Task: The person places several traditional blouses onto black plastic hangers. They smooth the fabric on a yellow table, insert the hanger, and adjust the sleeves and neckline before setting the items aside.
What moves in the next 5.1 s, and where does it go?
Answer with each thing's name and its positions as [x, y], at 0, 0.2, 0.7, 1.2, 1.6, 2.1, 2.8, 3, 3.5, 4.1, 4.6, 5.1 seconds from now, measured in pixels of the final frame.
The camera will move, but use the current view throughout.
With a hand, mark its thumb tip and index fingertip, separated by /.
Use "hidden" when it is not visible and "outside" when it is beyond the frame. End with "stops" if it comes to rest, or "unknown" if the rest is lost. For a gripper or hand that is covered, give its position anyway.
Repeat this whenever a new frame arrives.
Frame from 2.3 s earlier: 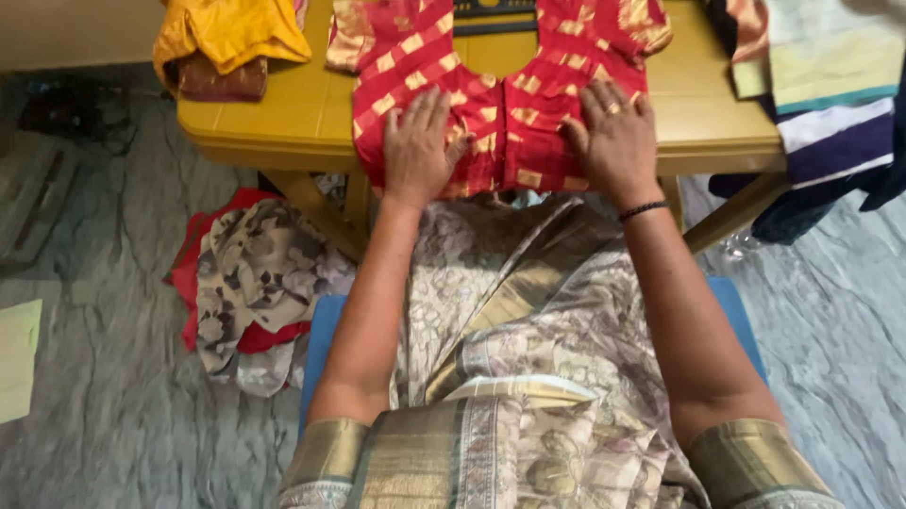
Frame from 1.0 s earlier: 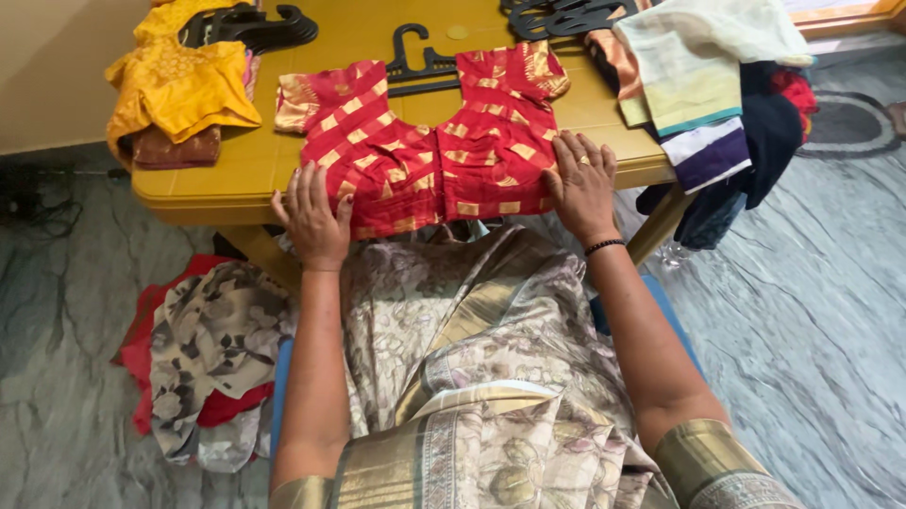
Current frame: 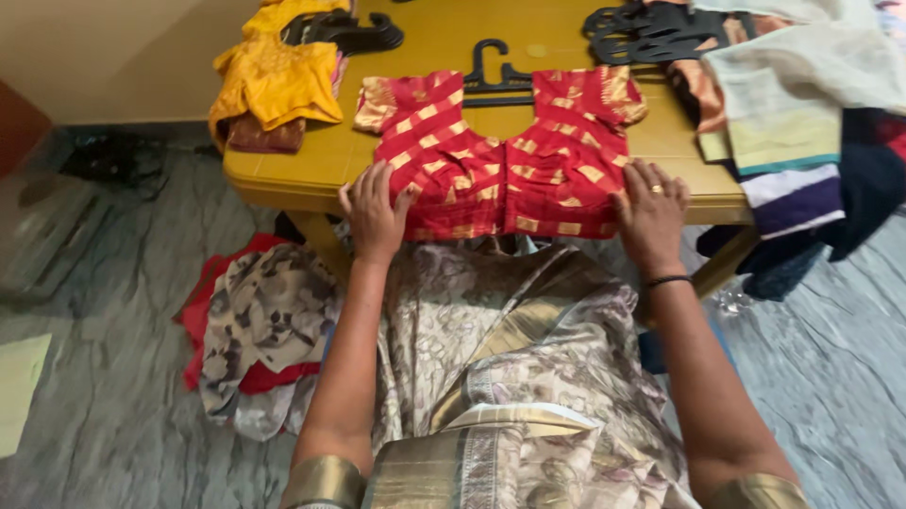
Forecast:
red blouse with gold checks: [504, 170] [502, 163] [502, 174] [508, 181] [493, 189] [484, 182] [493, 176] [494, 174] [500, 165] [503, 158] [494, 146] [519, 112]
black plastic hanger: [497, 88] [497, 88] [494, 77] [495, 69] [490, 78] [506, 79] [516, 69] [519, 64] [522, 58] [510, 48] [487, 37] outside
left hand: [409, 187]/[388, 164] [408, 137]/[388, 114] [457, 87]/[449, 69] [447, 75]/[444, 73] [452, 77]/[450, 75] [473, 106]/[458, 82] [483, 96]/[465, 70] [485, 90]/[467, 65] [486, 73]/[475, 60] [495, 67]/[484, 52] [490, 60]/[478, 44] [501, 60]/[491, 13]
right hand: [616, 192]/[628, 167] [628, 145]/[633, 152] [549, 73]/[555, 75] [545, 73]/[545, 70] [522, 80]/[528, 80] [526, 86]/[536, 79] [531, 74]/[538, 70] [530, 67]/[536, 65] [528, 59]/[537, 56] [528, 50]/[532, 34] [509, 11]/[518, 16] outside

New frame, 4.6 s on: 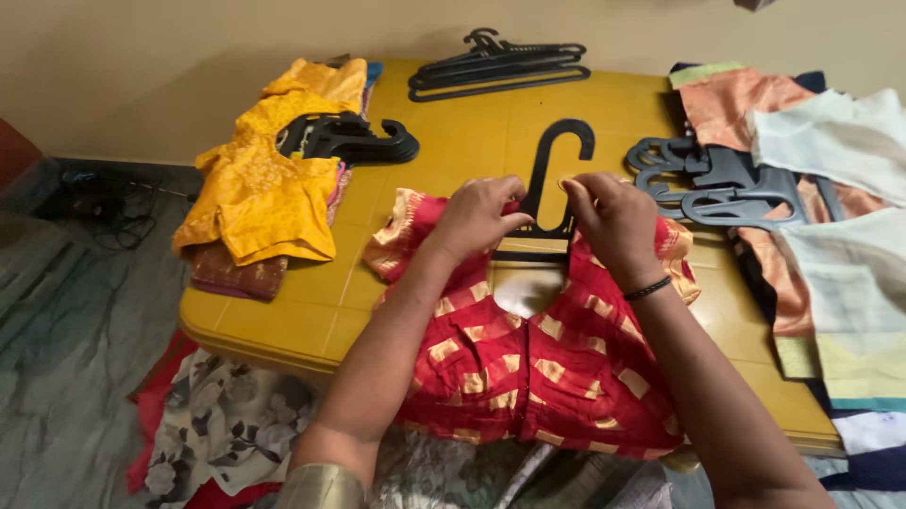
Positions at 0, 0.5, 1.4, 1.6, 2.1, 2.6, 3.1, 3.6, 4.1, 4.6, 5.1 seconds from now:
red blouse with gold checks: [527, 336] [583, 338] [627, 333] [584, 309] [477, 485] outside outside [355, 439] [348, 442] [304, 508] outside
black plastic hanger: [535, 233] [597, 245] [871, 380] [892, 367] outside outside outside outside outside outside outside
left hand: [532, 222]/[519, 200] [556, 314]/[550, 258] outside outside outside outside unknown
right hand: [565, 184]/[575, 186] [614, 191]/[619, 212] outside outside outside outside outside [477, 445]/[479, 429] [413, 441]/[410, 430] [589, 414]/[583, 422] outside

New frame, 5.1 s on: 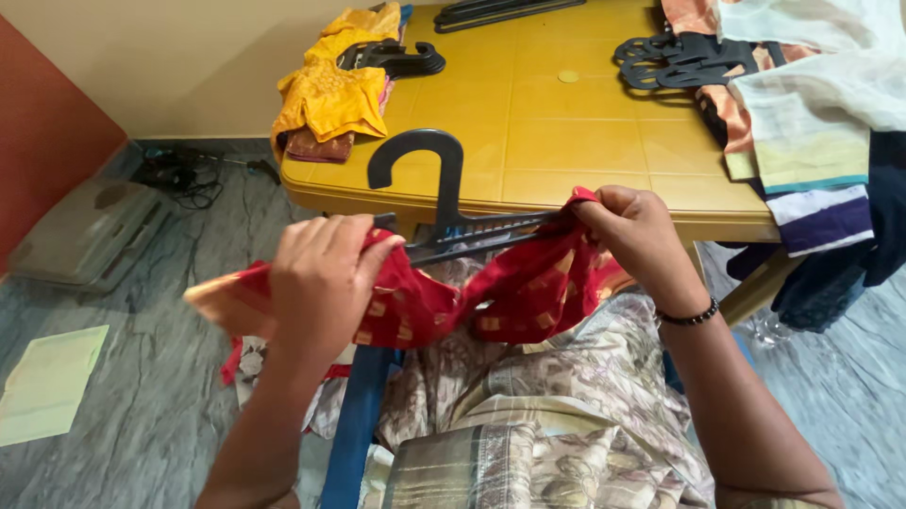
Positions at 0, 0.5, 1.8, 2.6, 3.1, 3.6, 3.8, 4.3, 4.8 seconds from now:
red blouse with gold checks: [453, 297] [473, 283] [515, 150] [521, 165] [525, 182] [530, 180] [530, 179] [519, 186] [518, 185]
black plastic hanger: [450, 235] [483, 226] [505, 64] stops
left hand: [399, 242]/[370, 227] [440, 220]/[414, 207] unknown
right hand: [579, 204]/[584, 230] [550, 186]/[542, 161] unknown

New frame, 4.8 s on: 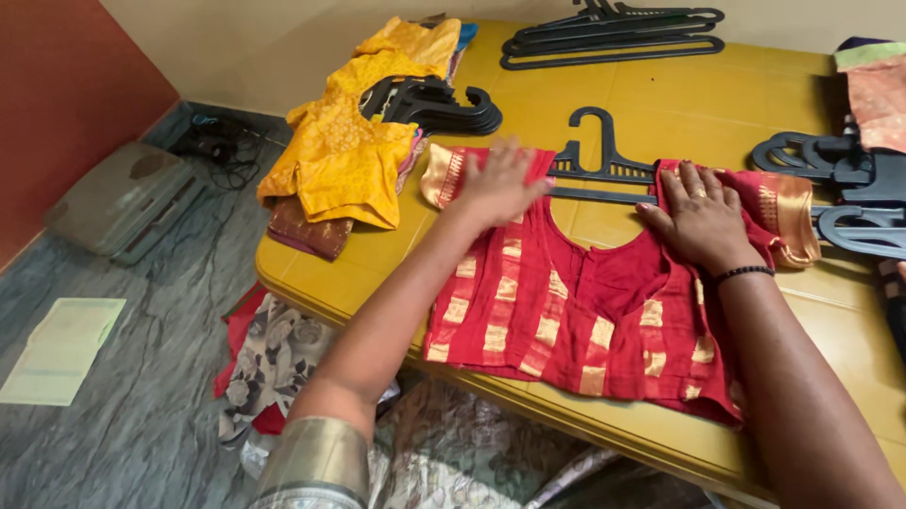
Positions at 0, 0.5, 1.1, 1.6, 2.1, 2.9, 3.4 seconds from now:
red blouse with gold checks: [597, 280] [599, 274] [604, 277] [611, 272] [597, 262] [605, 273] [607, 261]
black plastic hanger: [602, 174] [611, 162] [625, 165] stops
left hand: [546, 178]/[521, 136] [567, 183]/[551, 141] [577, 188]/[560, 143] [614, 205]/[610, 161] [673, 313]/[657, 291] [655, 276]/[634, 259] [519, 358]/[520, 326]
right hand: [640, 207]/[669, 166] [654, 196]/[672, 157] [708, 180]/[721, 151] [795, 307]/[815, 324] [796, 314]/[819, 327] [809, 303]/[824, 317] [785, 325]/[800, 329]

